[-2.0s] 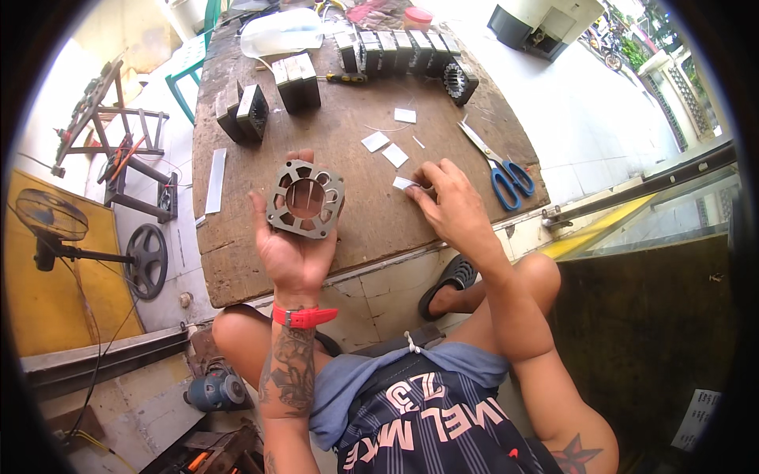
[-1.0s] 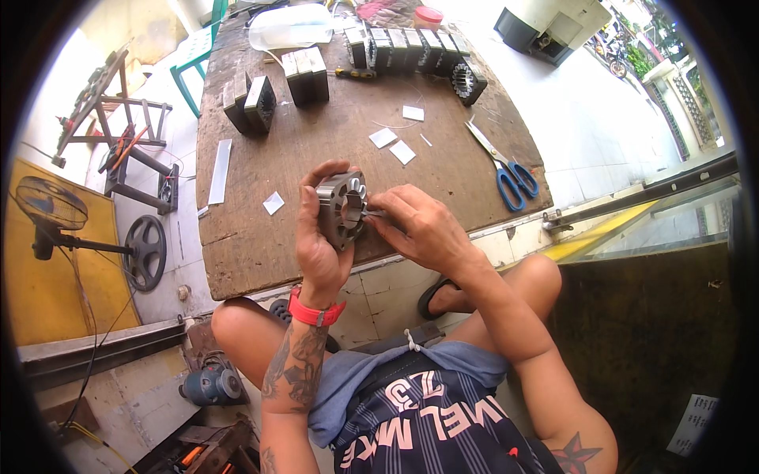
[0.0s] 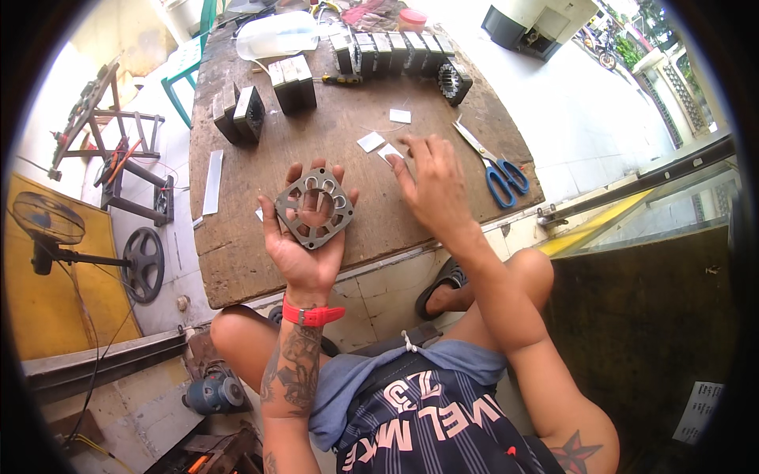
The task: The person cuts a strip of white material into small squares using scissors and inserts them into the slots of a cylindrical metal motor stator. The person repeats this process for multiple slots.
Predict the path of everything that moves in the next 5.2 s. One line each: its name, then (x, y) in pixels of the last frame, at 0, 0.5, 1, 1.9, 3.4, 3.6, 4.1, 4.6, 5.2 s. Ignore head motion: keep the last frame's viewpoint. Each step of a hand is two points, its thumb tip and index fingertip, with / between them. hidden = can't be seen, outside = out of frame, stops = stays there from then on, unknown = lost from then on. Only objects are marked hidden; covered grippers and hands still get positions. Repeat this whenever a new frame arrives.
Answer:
small white insulation square: (390, 154) (368, 183) (349, 215) hidden hidden hidden hidden hidden hidden
small white insulation square: (371, 141) (371, 141) (371, 141) (371, 141) (349, 221) (346, 219) (342, 215) hidden hidden
left hand: (256, 199)/(300, 165) (252, 202)/(297, 163) (274, 212)/(301, 167) (253, 213)/(289, 170) (296, 224)/(294, 171) (298, 222)/(295, 170) (284, 220)/(287, 171) (256, 196)/(311, 171) (252, 194)/(318, 176)
right hand: (386, 169)/(394, 153) (373, 196)/(365, 160) (349, 228)/(349, 201) (336, 243)/(341, 210) (349, 231)/(350, 210) (349, 229)/(347, 207) (346, 236)/(350, 202) (348, 248)/(358, 189) (346, 236)/(347, 190)

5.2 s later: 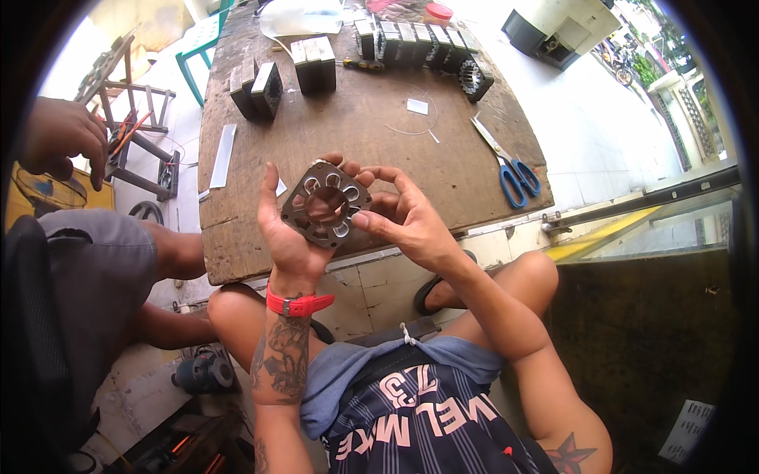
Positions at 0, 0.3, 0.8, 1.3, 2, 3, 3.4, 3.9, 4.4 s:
metal motor stator: (325, 204) (322, 205) (307, 193) (301, 186) (313, 184) (312, 195) (304, 194) (304, 192) (318, 203)
small white insulation square: (417, 107) (417, 107) (413, 105) (405, 123) (373, 165) (342, 196) (335, 193) hidden hidden
left hand: (264, 170)/(334, 157) (262, 169)/(331, 159) (252, 163)/(312, 148) (260, 161)/(294, 142) (256, 172)/(290, 147) (272, 193)/(293, 148) (251, 192)/(283, 149) (253, 172)/(302, 143) (272, 168)/(331, 153)
right hand: (357, 219)/(361, 175) (354, 225)/(356, 183) (420, 110)/(423, 104) (409, 133)/(407, 117) (373, 188)/(377, 148) (348, 213)/(347, 187) (341, 227)/(342, 187) (349, 233)/(360, 189) (349, 230)/(358, 186)

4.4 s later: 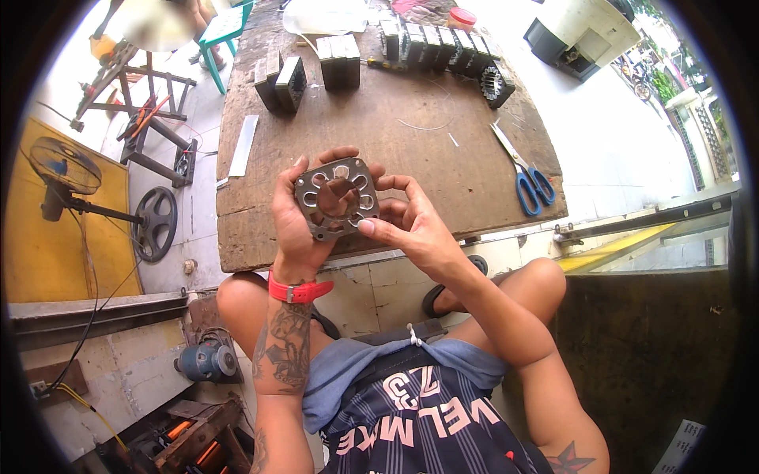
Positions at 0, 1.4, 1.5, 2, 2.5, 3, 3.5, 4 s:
metal motor stator: (336, 198) (369, 130) stops
large white insulation sheet: (325, 14) (325, 14) (317, 7) outside (379, 60) (380, 64) (370, 77) (372, 76)
blue-handled scissors: (524, 172) (524, 172) (524, 172) (524, 172) (515, 171) (524, 169) (487, 172) (467, 174)
left hand: (293, 160)/(352, 149) (354, 23)/(354, 17) (356, 16)/(361, 6) outside (349, 98)/(352, 90) (371, 117)/(366, 100) (367, 133)/(365, 116) (372, 137)/(371, 118)
right hand: (365, 226)/(376, 184) (421, 196)/(425, 174) (423, 199)/(427, 176) (502, 164)/(509, 154) (523, 193)/(528, 177) (532, 198)/(536, 171) (469, 174)/(465, 174) (445, 176)/(447, 180)

